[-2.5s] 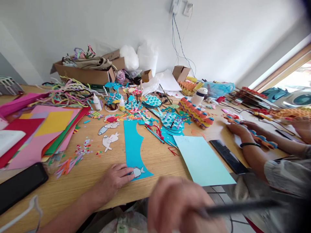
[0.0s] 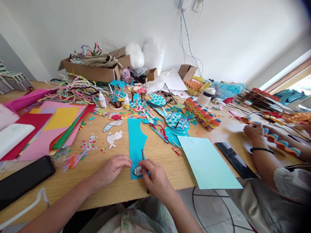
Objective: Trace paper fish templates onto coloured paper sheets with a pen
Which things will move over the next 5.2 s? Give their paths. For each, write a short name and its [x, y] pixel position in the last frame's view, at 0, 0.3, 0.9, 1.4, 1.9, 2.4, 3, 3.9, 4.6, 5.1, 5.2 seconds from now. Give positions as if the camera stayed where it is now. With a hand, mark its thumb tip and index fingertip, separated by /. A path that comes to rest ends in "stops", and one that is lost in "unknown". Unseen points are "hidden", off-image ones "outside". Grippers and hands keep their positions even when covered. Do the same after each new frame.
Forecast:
grey pen with black end: [145, 167] [145, 167] [160, 170] [164, 190] [154, 182] [151, 183] [150, 182] [150, 182] [150, 184] [153, 186] [155, 186]
left hand: [126, 164]/[134, 170] [135, 165]/[138, 173] [140, 170]/[141, 175] [141, 169]/[140, 176] [140, 168]/[138, 176] stops
right hand: [145, 170]/[137, 166] [145, 169]/[137, 165] [160, 169]/[153, 163] [147, 183]/[147, 187] [141, 177]/[138, 178] [140, 177]/[137, 178] [140, 177]/[136, 178] [139, 177]/[136, 178] [140, 178]/[136, 179] [143, 180]/[140, 182] [144, 180]/[141, 182]

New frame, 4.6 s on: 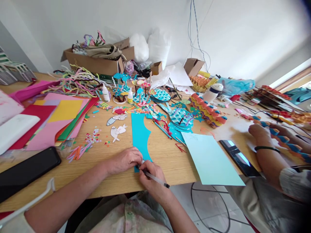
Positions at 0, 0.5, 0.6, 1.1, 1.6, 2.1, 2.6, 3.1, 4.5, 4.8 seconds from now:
grey pen with black end: [154, 177] [156, 179] [158, 179] [162, 180] [157, 179] [155, 178] [162, 180] [162, 182] [166, 171] [167, 168]
small white paper fish template: [139, 164] [142, 164] [142, 165] [144, 164] [142, 164] [141, 164] [143, 164] [144, 165] stops
right hand: [143, 171]/[140, 172] [147, 174]/[143, 175] [147, 174]/[144, 176] [150, 174]/[148, 176] [145, 173]/[141, 174] [144, 172]/[140, 172] [150, 174]/[147, 176] [150, 175]/[146, 176] [154, 168]/[153, 171] [155, 166]/[155, 169]

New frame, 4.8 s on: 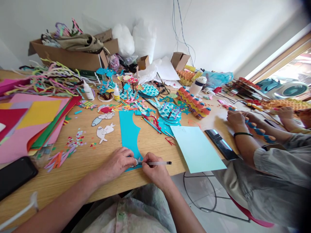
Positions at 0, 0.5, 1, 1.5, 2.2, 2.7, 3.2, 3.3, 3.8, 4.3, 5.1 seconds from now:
grey pen with black end: [156, 163] [157, 165] [157, 167] [157, 165] [157, 165] [160, 166] [161, 165] [161, 165] [163, 165] [161, 165] [161, 167]
left hand: [136, 164]/[136, 166] [134, 163]/[137, 165] [134, 164]/[137, 165] [135, 163]/[137, 165] [134, 164]/[140, 163] stops

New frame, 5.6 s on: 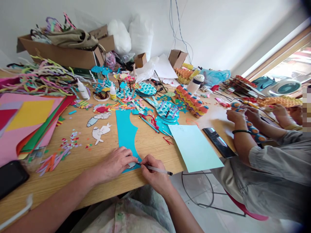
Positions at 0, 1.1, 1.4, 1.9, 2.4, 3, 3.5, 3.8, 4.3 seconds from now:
grey pen with black end: [156, 169] [160, 168] [160, 167] [157, 166] [157, 166] [158, 165] [156, 164] stops
right hand: [144, 166]/[142, 169] [147, 164]/[148, 168] [147, 164]/[147, 168] [145, 163]/[145, 166] [145, 163]/[145, 166] [146, 163]/[146, 166] [144, 162]/[144, 165] [144, 161]/[145, 164] [144, 159]/[144, 162]

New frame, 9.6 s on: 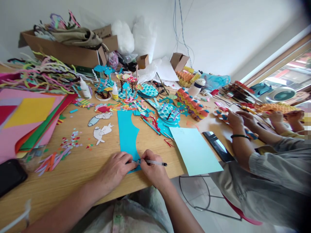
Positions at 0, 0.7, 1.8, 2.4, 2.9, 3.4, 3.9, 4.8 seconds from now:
grey pen with black end: [153, 162] [152, 164] [152, 164] [150, 163] [150, 163] [150, 165] [149, 164] [146, 161]
left hand: [132, 168]/[137, 166] [132, 170]/[137, 166] [132, 169]/[136, 167] [131, 170]/[136, 168] [127, 172]/[134, 166] [126, 174]/[134, 166] stops
right hand: [144, 161]/[143, 163] [143, 163]/[142, 165] [141, 161]/[141, 164] [139, 161]/[139, 164] [139, 161]/[138, 164] [139, 161]/[138, 164] [138, 161]/[137, 164] [135, 161]/[134, 163]

